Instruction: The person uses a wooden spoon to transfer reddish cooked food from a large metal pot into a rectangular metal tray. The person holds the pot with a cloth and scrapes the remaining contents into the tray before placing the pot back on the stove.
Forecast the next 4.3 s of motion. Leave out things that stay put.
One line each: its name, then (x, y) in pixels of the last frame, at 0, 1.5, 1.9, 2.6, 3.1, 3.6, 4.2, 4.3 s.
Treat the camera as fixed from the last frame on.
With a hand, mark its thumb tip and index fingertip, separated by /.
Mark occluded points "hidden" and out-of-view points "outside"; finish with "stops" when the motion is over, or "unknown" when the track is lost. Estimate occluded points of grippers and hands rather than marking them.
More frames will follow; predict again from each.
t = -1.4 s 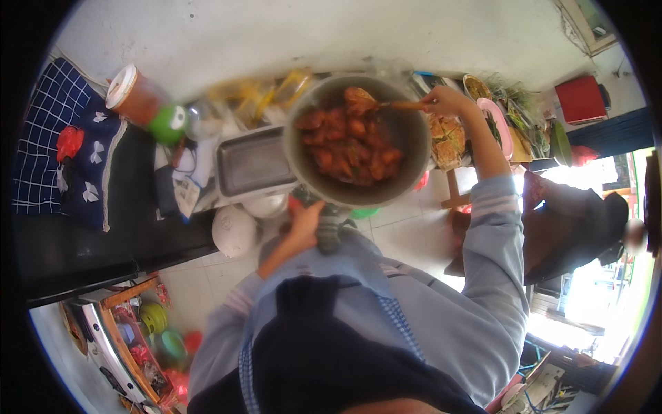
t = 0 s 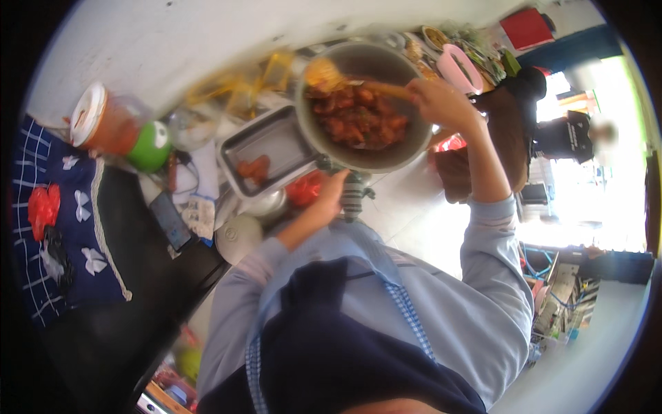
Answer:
wooden-handled spoon: (381, 88) (448, 119) (362, 116) (325, 123) (319, 131) (366, 91) (421, 120) (420, 119)
right hand: (418, 96)/(411, 89) (471, 122)/(465, 117) (396, 113)/(384, 103) (342, 134)/(331, 122) (334, 143)/(327, 133) (403, 103)/(389, 90) (423, 117)/(429, 119) (425, 120)/(430, 121)

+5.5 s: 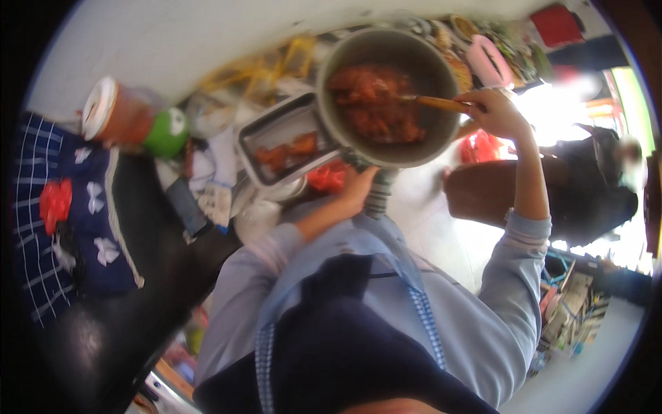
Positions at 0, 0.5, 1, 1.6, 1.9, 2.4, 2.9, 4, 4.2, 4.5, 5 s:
wooden-handled spoon: (434, 101) (325, 131) (330, 121) (417, 82) (420, 81) (399, 94) (402, 106) (417, 85) (445, 80) (425, 66) (416, 46)
striped grey cloth: (379, 190) (379, 196) (377, 199) (376, 191) (389, 192) (391, 192) (388, 189) (384, 191) (385, 192) (385, 191) (361, 189)
left hand: (378, 165)/(378, 166) (377, 164)/(374, 159) (376, 163)/(376, 160) (374, 167)/(371, 165) (385, 167)/(381, 166) (388, 169)/(383, 166) (385, 164)/(379, 163) (382, 167)/(379, 165) (380, 167)/(378, 164) (380, 168)/(377, 164) (359, 161)/(353, 158)
right hand: (469, 109)/(458, 99) (344, 141)/(337, 130) (352, 140)/(336, 115) (446, 91)/(437, 81) (421, 83)/(422, 85) (405, 101)/(408, 95) (431, 113)/(419, 108) (452, 94)/(441, 84) (456, 84)/(454, 82) (428, 71)/(430, 69) (433, 49)/(428, 45)

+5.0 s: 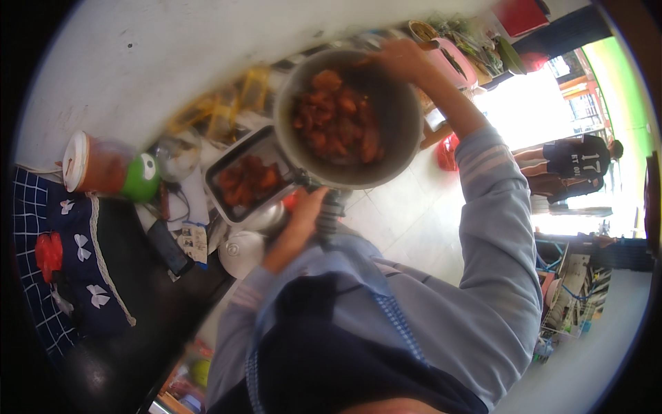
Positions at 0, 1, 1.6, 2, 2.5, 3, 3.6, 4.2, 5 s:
wooden-handled spoon: (367, 62) (376, 49) (336, 77) (299, 117) (306, 109) (396, 73) (397, 103) (416, 99) (418, 106)
striped grey cloth: (330, 213) (318, 214) (344, 205) (347, 204) (346, 206) (347, 207) (344, 209) (343, 211) (335, 212)
left hand: (324, 187)/(319, 184) (313, 186)/(311, 185) (340, 179)/(332, 174) (342, 178)/(339, 178) (340, 179)/(330, 177) (340, 184)/(344, 186) (335, 187)/(334, 185) (335, 187)/(333, 184) (328, 183)/(328, 185)
right hand: (385, 63)/(380, 59) (391, 44)/(382, 42) (365, 61)/(350, 59) (312, 123)/(308, 117) (332, 117)/(319, 104) (414, 70)/(410, 66) (412, 104)/(411, 102) (417, 104)/(418, 101) (437, 106)/(431, 102)

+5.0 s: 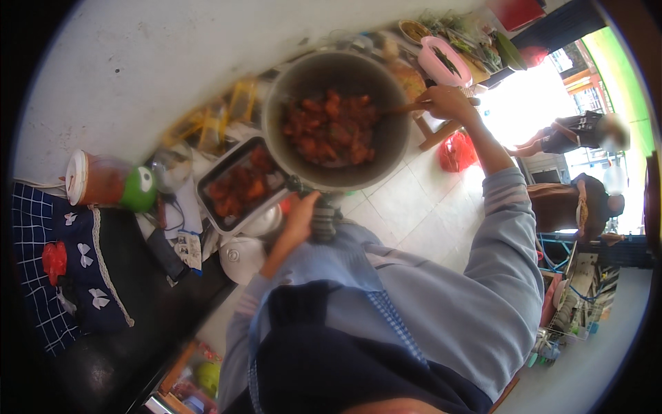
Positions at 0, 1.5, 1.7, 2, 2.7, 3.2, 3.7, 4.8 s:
wooden-handled spoon: (405, 109) (399, 120) (403, 121) (407, 124) (384, 119) (293, 154) (307, 130) (402, 159)
striped grey cloth: (324, 219) (329, 215) (328, 215) (330, 214) (333, 216) (332, 215) (333, 216) (341, 220)
left hand: (315, 191)/(316, 192) (325, 191)/(324, 190) (326, 189)/(325, 188) (326, 191)/(326, 192) (327, 190)/(331, 191) (327, 188)/(330, 189) (329, 192)/(330, 192) (333, 195)/(332, 194)
right hand: (424, 107)/(419, 103) (416, 129)/(417, 127) (426, 128)/(428, 127) (414, 132)/(417, 132) (412, 123)/(404, 114) (307, 160)/(300, 147) (350, 134)/(335, 120) (422, 165)/(415, 159)

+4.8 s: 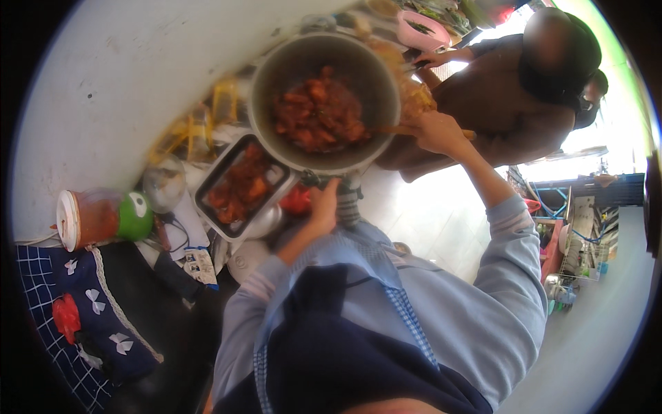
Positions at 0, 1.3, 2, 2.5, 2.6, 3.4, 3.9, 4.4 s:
wooden-handled spoon: (398, 130) (368, 109) (265, 163) (260, 155) (272, 154) (379, 97) (388, 114) (385, 116)
right hand: (419, 133)/(411, 128) (400, 107)/(386, 99) (287, 162)/(267, 156) (294, 157)/(271, 147) (304, 151)/(285, 146) (389, 97)/(390, 97) (400, 117)/(399, 114) (398, 118)/(397, 113)

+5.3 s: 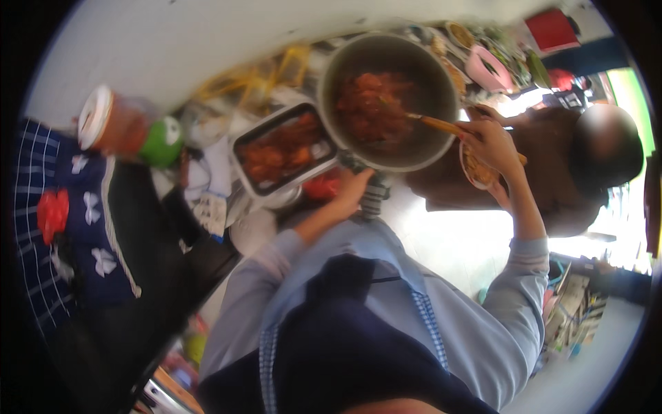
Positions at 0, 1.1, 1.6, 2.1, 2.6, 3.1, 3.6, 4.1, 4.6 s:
wooden-handled spoon: (440, 124) (340, 126) (352, 104) (350, 134) (390, 111) (434, 88) (438, 79) (391, 85) (357, 101)
striped grey cloth: (373, 195) (377, 189) (377, 189) (376, 190) (370, 189) (368, 189) (368, 186) (382, 180) (384, 178)
left hand: (371, 167)/(371, 168) (375, 160)/(375, 162) (374, 163)/(374, 163) (374, 162)/(371, 162) (368, 163)/(367, 162) (361, 165)/(359, 162) (359, 159)/(360, 157) (381, 151)/(379, 150) (381, 152)/(382, 153)
right hand: (465, 136)/(460, 125) (354, 134)/(353, 128) (381, 122)/(363, 100) (380, 147)/(360, 126) (424, 124)/(415, 114) (440, 94)/(440, 93) (458, 82)/(451, 76) (416, 82)/(403, 72) (375, 112)/(366, 102)

